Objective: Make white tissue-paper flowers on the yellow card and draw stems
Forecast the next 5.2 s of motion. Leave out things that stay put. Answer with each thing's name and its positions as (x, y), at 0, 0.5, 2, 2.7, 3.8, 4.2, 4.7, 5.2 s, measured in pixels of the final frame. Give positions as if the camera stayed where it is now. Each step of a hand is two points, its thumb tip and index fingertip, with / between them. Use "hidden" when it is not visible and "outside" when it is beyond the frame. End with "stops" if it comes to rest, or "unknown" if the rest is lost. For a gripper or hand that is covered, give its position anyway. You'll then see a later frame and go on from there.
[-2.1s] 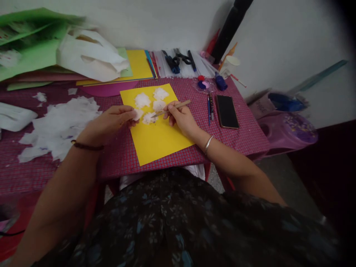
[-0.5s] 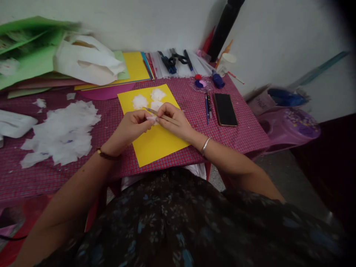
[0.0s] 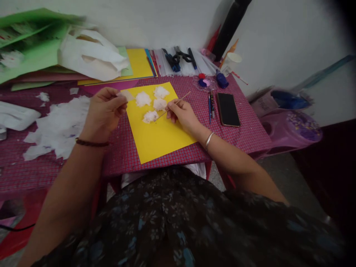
small white tissue square: (126, 96) (144, 117) (156, 132) (155, 134) (155, 117) (155, 117) (148, 114) hidden
left hand: (130, 100)/(119, 98) (144, 116)/(140, 116) (157, 133)/(150, 134) (157, 134)/(150, 135) (151, 119)/(149, 121) (152, 116)/(149, 117) (142, 112)/(144, 110) (137, 116)/(139, 112)
right hand: (164, 99)/(166, 109) (162, 102)/(164, 108) (164, 102)/(166, 107) (166, 103)/(167, 108) (168, 97)/(170, 105) (162, 105)/(164, 112) (163, 107)/(164, 112) (170, 102)/(171, 110)

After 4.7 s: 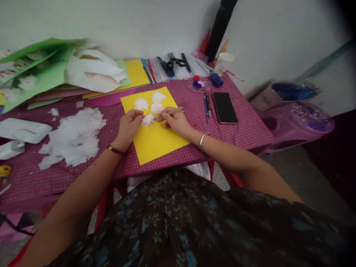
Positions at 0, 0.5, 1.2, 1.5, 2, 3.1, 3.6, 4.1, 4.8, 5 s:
small white tissue square: hidden hidden hidden hidden hidden hidden (129, 113) (143, 123) (150, 133) (150, 134)
left hand: (141, 118)/(143, 115) (136, 122)/(138, 118) (98, 143)/(94, 146) (75, 139)/(78, 144) (102, 149)/(92, 144) (91, 146)/(96, 148) (126, 112)/(124, 117) (141, 122)/(141, 125) (147, 131)/(145, 136) (148, 132)/(144, 138)
right hand: (160, 111)/(161, 115) (166, 106)/(168, 113) (160, 107)/(165, 116) (155, 110)/(160, 117) (156, 120)/(160, 125) (162, 109)/(167, 115) (159, 109)/(162, 117) (159, 104)/(162, 112) stops

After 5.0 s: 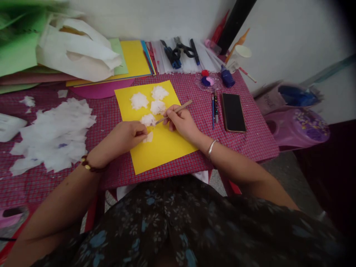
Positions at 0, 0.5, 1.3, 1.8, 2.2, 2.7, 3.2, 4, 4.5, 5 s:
flat wooden stick: (172, 114) (173, 110) (171, 114) (170, 117) (179, 111) (174, 115) (174, 115) (171, 119) (171, 115) (173, 116)
small white tissue square: (149, 136) (152, 133) (151, 125) (146, 119) hidden hidden hidden hidden hidden hidden
small white tissue square: hidden hidden hidden hidden hidden hidden hidden (136, 103) (142, 133) (149, 124)
left hand: (146, 135)/(142, 140) (150, 130)/(145, 134) (148, 122)/(144, 124) (140, 112)/(140, 117) (142, 117)/(141, 118) (115, 153)/(118, 145) (80, 154)/(81, 151) (137, 107)/(132, 104) (142, 129)/(143, 127) (145, 121)/(141, 119)
right hand: (162, 107)/(165, 115) (162, 103)/(165, 112) (162, 110)/(165, 117) (159, 116)/(157, 120) (167, 105)/(166, 116) (163, 110)/(166, 119) (162, 110)/(167, 119) (158, 117)/(162, 123) (157, 111)/(162, 116) (163, 112)/(166, 118)

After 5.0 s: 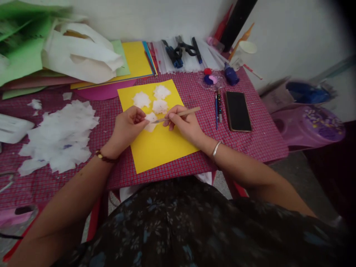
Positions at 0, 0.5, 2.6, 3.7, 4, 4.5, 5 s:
flat wooden stick: (175, 116) (170, 125) (172, 123) (172, 116) (175, 116) (170, 125) (178, 116)
small white tissue square: hidden hidden (106, 122) (153, 128) (152, 125) (149, 120) hidden
left hand: (147, 122)/(143, 119) (144, 116)/(141, 116) (102, 121)/(100, 123) (149, 127)/(147, 129) (148, 125)/(146, 127) (142, 116)/(141, 121) (127, 106)/(125, 111)
right hand: (165, 112)/(168, 118) (162, 125)/(158, 129) (159, 119)/(165, 128) (163, 111)/(165, 116) (166, 112)/(168, 119) (162, 125)/(157, 129) (170, 110)/(171, 118)

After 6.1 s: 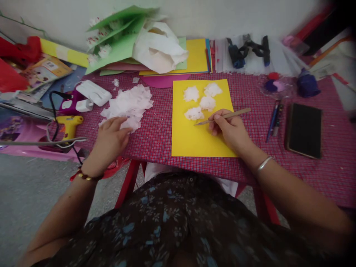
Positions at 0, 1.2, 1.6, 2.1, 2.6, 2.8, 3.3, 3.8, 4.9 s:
flat wooden stick: (222, 117) (219, 117) (220, 117) (221, 113) (221, 116) (219, 117) (204, 126) (223, 118) (220, 119)
small white tissue square: hidden (182, 102) (185, 109) (192, 123) (196, 117) (196, 116) (194, 112) hidden hidden
left hand: (130, 134)/(133, 133) (181, 104)/(182, 102) (187, 109)/(185, 107) (194, 121)/(190, 121) (193, 115)/(190, 117) (194, 116)/(190, 117) (192, 108)/(189, 109) (157, 121)/(156, 122) (183, 110)/(181, 102)
right hand: (210, 113)/(211, 120) (209, 114)/(208, 118) (209, 113)/(210, 118) (211, 108)/(211, 113) (212, 110)/(213, 116) (211, 113)/(209, 118) (202, 129)/(197, 131) (211, 112)/(212, 120) (209, 113)/(211, 120)

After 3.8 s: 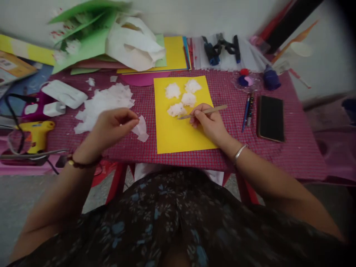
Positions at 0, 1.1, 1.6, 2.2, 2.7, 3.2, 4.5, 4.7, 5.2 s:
flat wooden stick: (201, 113) (200, 113) (205, 110) (200, 113) (196, 116) (198, 112) (196, 113) (189, 121) (202, 112)
small white tissue square: hidden (160, 101) (172, 119) (158, 93) (168, 121) (162, 103) (177, 110) (176, 109) hidden
small white tissue square: hidden hidden (176, 119) (174, 130) stops
left hand: (137, 120)/(137, 122) (163, 108)/(161, 99) (173, 120)/(170, 120) (158, 93)/(155, 88) (173, 122)/(168, 119) (166, 107)/(160, 102) (174, 112)/(171, 112) (173, 108)/(170, 110) (173, 107)/(169, 109)
right hand: (190, 107)/(192, 115) (189, 109)/(191, 116) (192, 104)/(193, 114) (189, 109)/(191, 116) (185, 114)/(188, 119) (187, 108)/(188, 113) (188, 111)/(186, 116) (186, 120)/(180, 123) (195, 109)/(190, 114)

